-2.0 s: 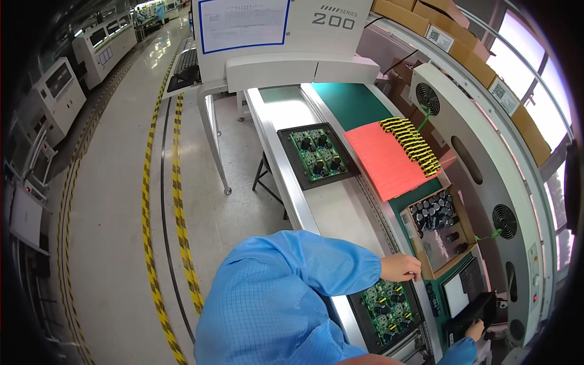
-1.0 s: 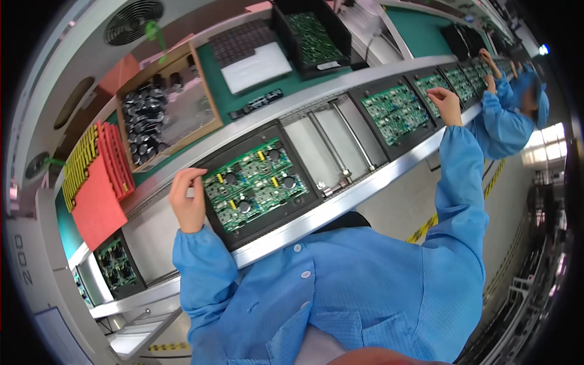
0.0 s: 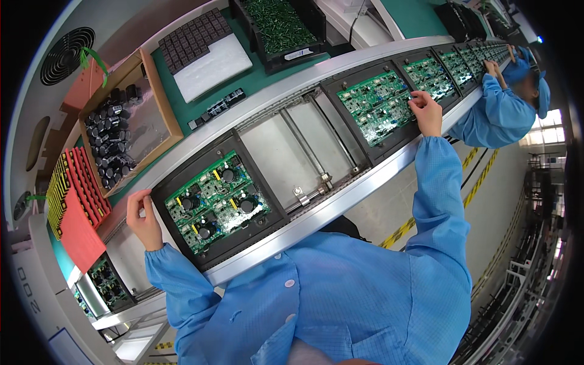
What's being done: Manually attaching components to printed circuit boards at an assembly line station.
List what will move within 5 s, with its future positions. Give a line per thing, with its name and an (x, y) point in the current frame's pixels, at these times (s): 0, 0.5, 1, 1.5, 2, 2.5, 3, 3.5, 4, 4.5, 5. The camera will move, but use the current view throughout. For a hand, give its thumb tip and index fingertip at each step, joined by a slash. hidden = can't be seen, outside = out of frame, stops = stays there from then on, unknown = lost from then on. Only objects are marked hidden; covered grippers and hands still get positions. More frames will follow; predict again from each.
small black rectangular chips: hidden hidden hidden hidden hidden hidden (268, 63) (354, 80) (361, 83) (368, 87) hidden
small black rectangular chips: hidden hidden hidden hidden hidden hidden (409, 65) (390, 75) (405, 80) (404, 98) (400, 101)
right hand: (410, 102)/(412, 94) (410, 104)/(412, 95) (409, 102)/(411, 94) (407, 102)/(410, 95) (216, 66)/(208, 50) (216, 48)/(212, 40) (408, 71)/(410, 60) (391, 78)/(388, 69) (404, 86)/(404, 73) (408, 102)/(405, 96) (405, 106)/(401, 98)

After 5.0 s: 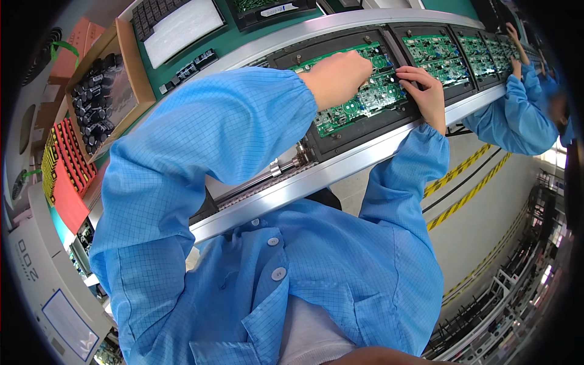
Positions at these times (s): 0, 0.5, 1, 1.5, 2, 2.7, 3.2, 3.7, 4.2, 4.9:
yellow and black components: hidden hidden hidden hidden hidden hidden hidden (57, 179) (50, 187) (220, 98)
yellow and black components: hidden hidden hidden hidden hidden hidden hidden (99, 171) (297, 29) (308, 65)
left hand: (350, 85)/(357, 82) (352, 87)/(356, 87) (354, 98)/(354, 89) (285, 89)/(281, 85) (59, 185)/(53, 180) (54, 173)/(50, 172) (54, 177)/(52, 176) (61, 176)/(54, 174) (53, 185)/(46, 184) (228, 107)/(227, 92)
right hand: (403, 83)/(399, 73) (402, 81)/(398, 72) (403, 83)/(397, 76) (416, 84)/(412, 75) (304, 56)/(295, 45) (55, 173)/(51, 169) (59, 169)/(53, 169) (100, 184)/(87, 181) (288, 37)/(297, 19) (306, 73)/(301, 59)

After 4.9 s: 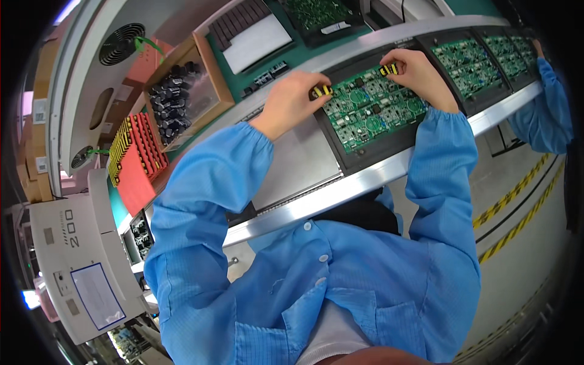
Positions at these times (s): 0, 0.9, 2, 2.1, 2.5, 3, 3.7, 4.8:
yellow and black components: (320, 91) (345, 92) (354, 113) (354, 114) (340, 121) (328, 138) (333, 146) (289, 156)
yellow and black components: (389, 69) (390, 72) (402, 104) stops
left hand: (328, 99)/(326, 86) (340, 102)/(340, 92) (355, 130)/(360, 123) (355, 130)/(360, 123) (356, 132)/(360, 123) (357, 131)/(360, 124) (354, 129)/(358, 125) (204, 74)/(206, 61)
right hand: (389, 75)/(384, 62) (395, 76)/(390, 64) (408, 106)/(400, 92) (409, 102)/(403, 89) (420, 85)/(418, 82) (428, 77)/(425, 76) (430, 73)/(428, 74) (355, 136)/(343, 123)

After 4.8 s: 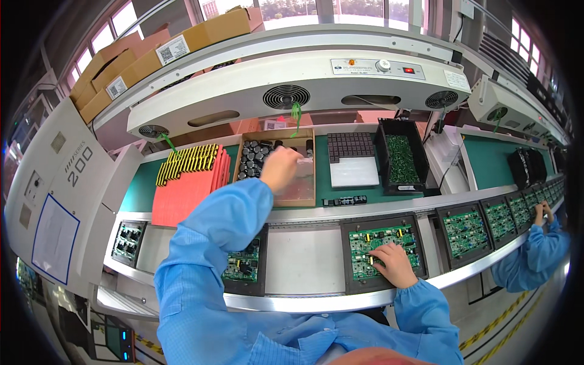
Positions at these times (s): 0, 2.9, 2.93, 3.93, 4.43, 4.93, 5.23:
left hand: (296, 167)/(303, 159) (258, 147)/(254, 138) (272, 153)/(268, 143) (275, 155)/(278, 146) (281, 151)/(278, 142) (367, 199)/(359, 186) (365, 198)/(360, 185)
right hand: (375, 265)/(372, 254) (358, 247)/(354, 234) (370, 248)/(366, 237) (381, 212)/(379, 208) (376, 215)/(374, 212) (368, 218)/(369, 204) (371, 215)/(369, 201)

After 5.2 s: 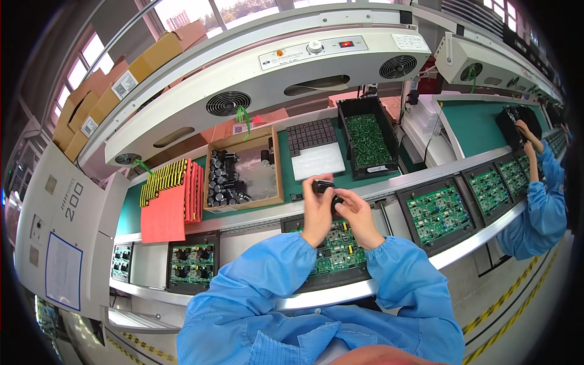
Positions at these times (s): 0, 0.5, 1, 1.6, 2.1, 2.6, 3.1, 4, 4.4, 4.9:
black cylindrical capacitor: (320, 186) (306, 214) (306, 221) (307, 239) (308, 238) (303, 239) (297, 238) stops
black cylindrical capacitor: (337, 202) (339, 197) (342, 220) (349, 229) (347, 230) (340, 234) (339, 231) hidden hidden hidden
black cylindrical capacitor: hidden hidden hidden hidden hidden hidden (271, 161) (307, 227) (316, 241) (320, 236)
black cylindrical capacitor: hidden hidden hidden hidden hidden hidden hidden (319, 217) (326, 236) (329, 230)
left hand: (328, 188)/(320, 175) (312, 221)/(313, 205) (310, 228)/(313, 216) (308, 247)/(312, 232) (308, 246)/(310, 234) (304, 245)/(308, 232) (275, 170)/(274, 153) (309, 226)/(315, 209) (317, 245)/(324, 233) (317, 240)/(323, 229)
right hand: (338, 205)/(335, 189) (340, 197)/(335, 188) (339, 223)/(337, 214) (350, 234)/(344, 225) (349, 238)/(342, 228) (344, 242)/(337, 232) (341, 238)/(335, 228) (332, 228)/(326, 206) (327, 244)/(317, 229) (332, 237)/(324, 223)

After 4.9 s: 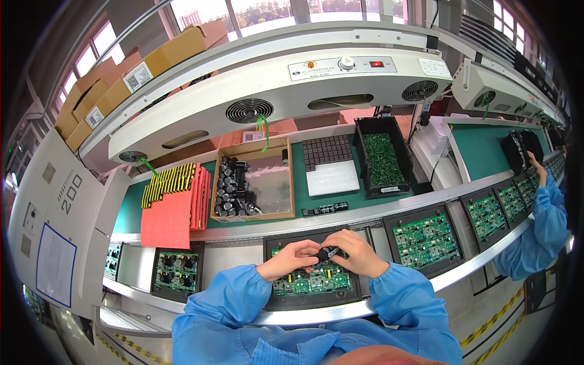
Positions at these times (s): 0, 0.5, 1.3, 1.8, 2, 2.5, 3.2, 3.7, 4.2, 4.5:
black cylindrical capacitor: (320, 256) (320, 258) (304, 259) (288, 277) (286, 279) (293, 281) (295, 282) hidden hidden hidden
black cylindrical capacitor: (329, 252) (334, 250) (347, 240) (349, 270) (346, 275) (344, 276) (342, 277) (331, 279) (320, 281) hidden
left hand: (317, 260)/(323, 249) (317, 259)/(323, 251) (303, 264)/(307, 249) (293, 286)/(294, 271) (291, 288)/(292, 275) (293, 289)/(297, 278) (290, 287)/(297, 278) (302, 271)/(309, 263) (388, 159)/(389, 156) (395, 154)/(394, 154)
right hand: (332, 258)/(326, 245) (334, 255)/(330, 241) (341, 251)/(343, 234) (346, 277)/(340, 266) (342, 282)/(336, 273) (345, 283)/(333, 272) (343, 281)/(331, 281) (334, 283)/(327, 281) (406, 170)/(405, 169) (406, 162)/(407, 163)

